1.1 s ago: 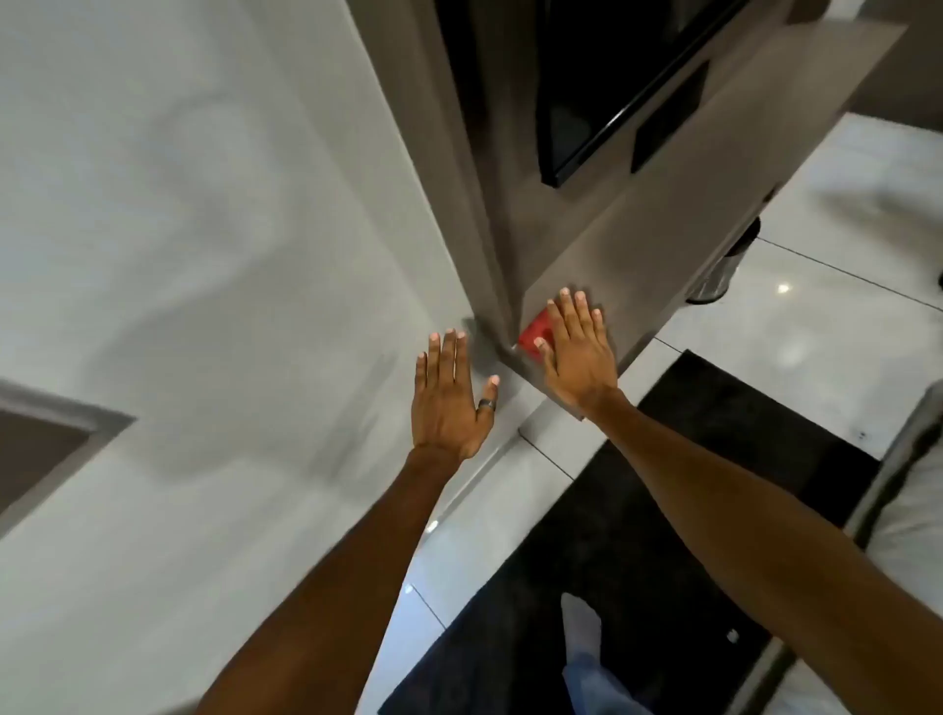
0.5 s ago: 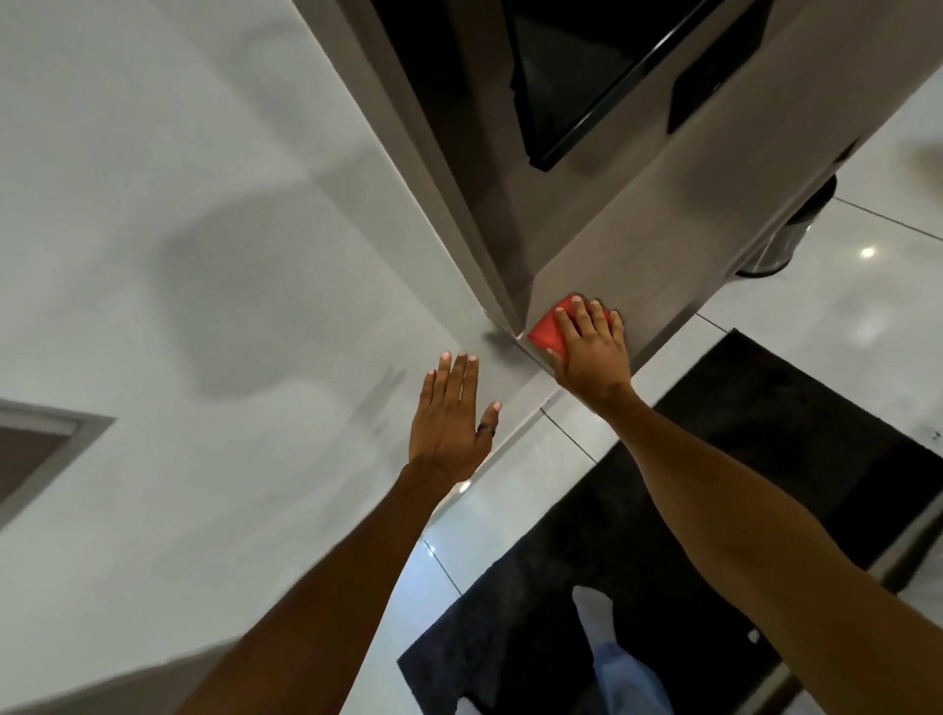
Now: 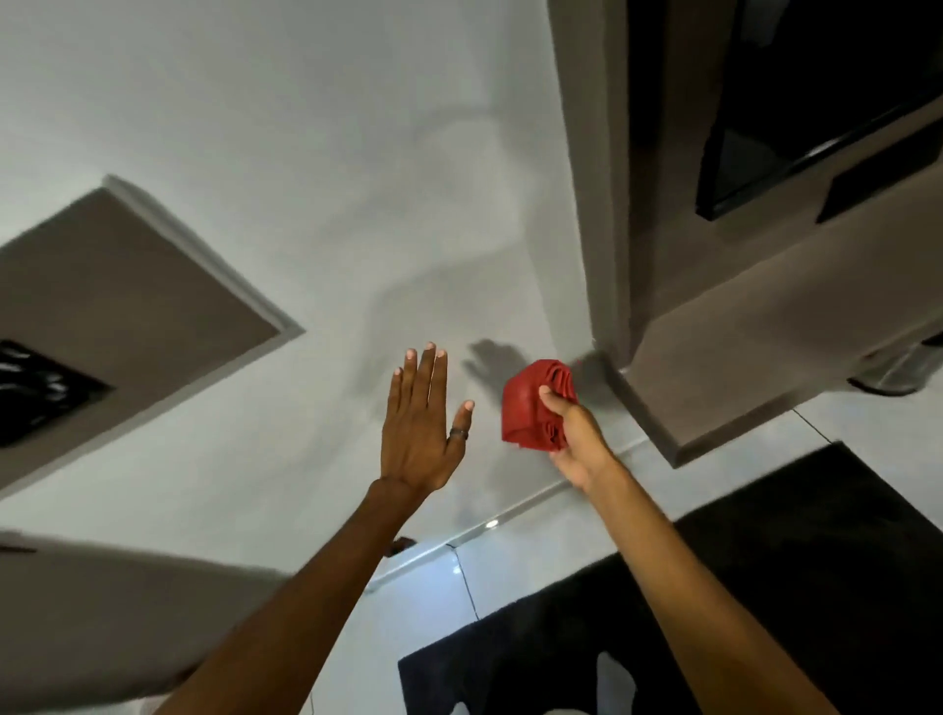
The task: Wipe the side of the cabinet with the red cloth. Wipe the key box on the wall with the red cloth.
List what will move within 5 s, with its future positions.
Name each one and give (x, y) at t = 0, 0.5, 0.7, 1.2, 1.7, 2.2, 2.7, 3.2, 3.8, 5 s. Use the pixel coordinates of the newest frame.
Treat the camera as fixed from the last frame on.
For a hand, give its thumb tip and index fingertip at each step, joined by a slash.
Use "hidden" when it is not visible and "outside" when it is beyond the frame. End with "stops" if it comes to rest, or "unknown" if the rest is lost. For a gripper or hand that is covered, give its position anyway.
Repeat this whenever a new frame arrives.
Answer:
red cloth: (535, 404) (80, 305) outside outside outside (9, 393) outside outside outside outside
left hand: (464, 403)/(437, 354) (24, 389)/outside outside outside outside outside outside outside outside outside
right hand: (534, 393)/(526, 390) (60, 325)/(86, 260) outside outside outside outside outside outside outside outside

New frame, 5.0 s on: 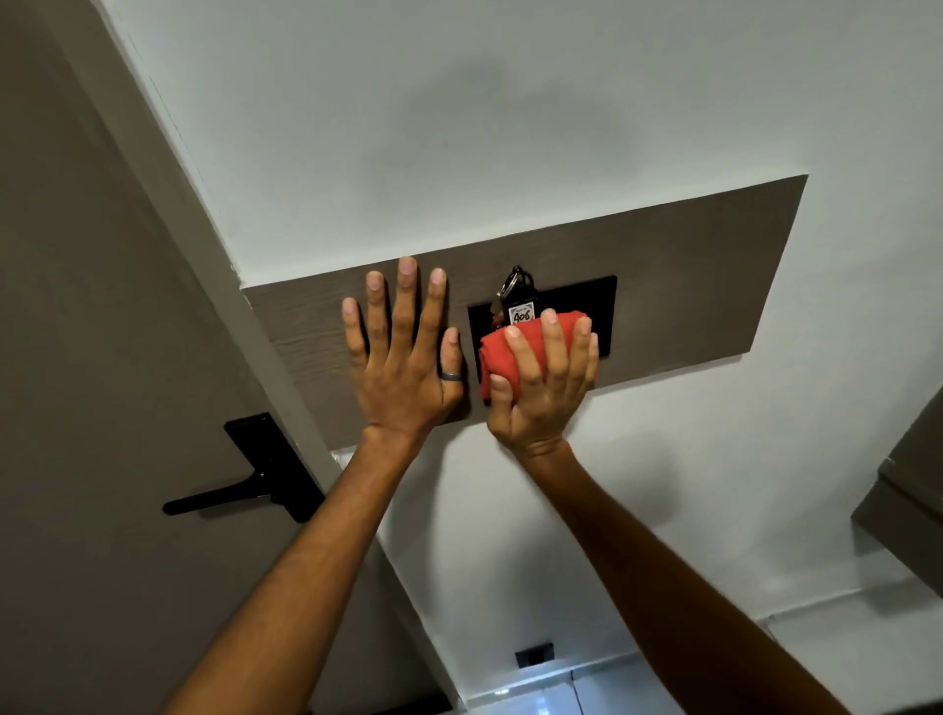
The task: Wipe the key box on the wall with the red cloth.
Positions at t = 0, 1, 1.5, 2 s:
red cloth: (532, 352) (586, 314) stops
right hand: (503, 358)/(519, 314) (560, 308)/(571, 267) (557, 317)/(559, 274) (555, 328)/(564, 278)

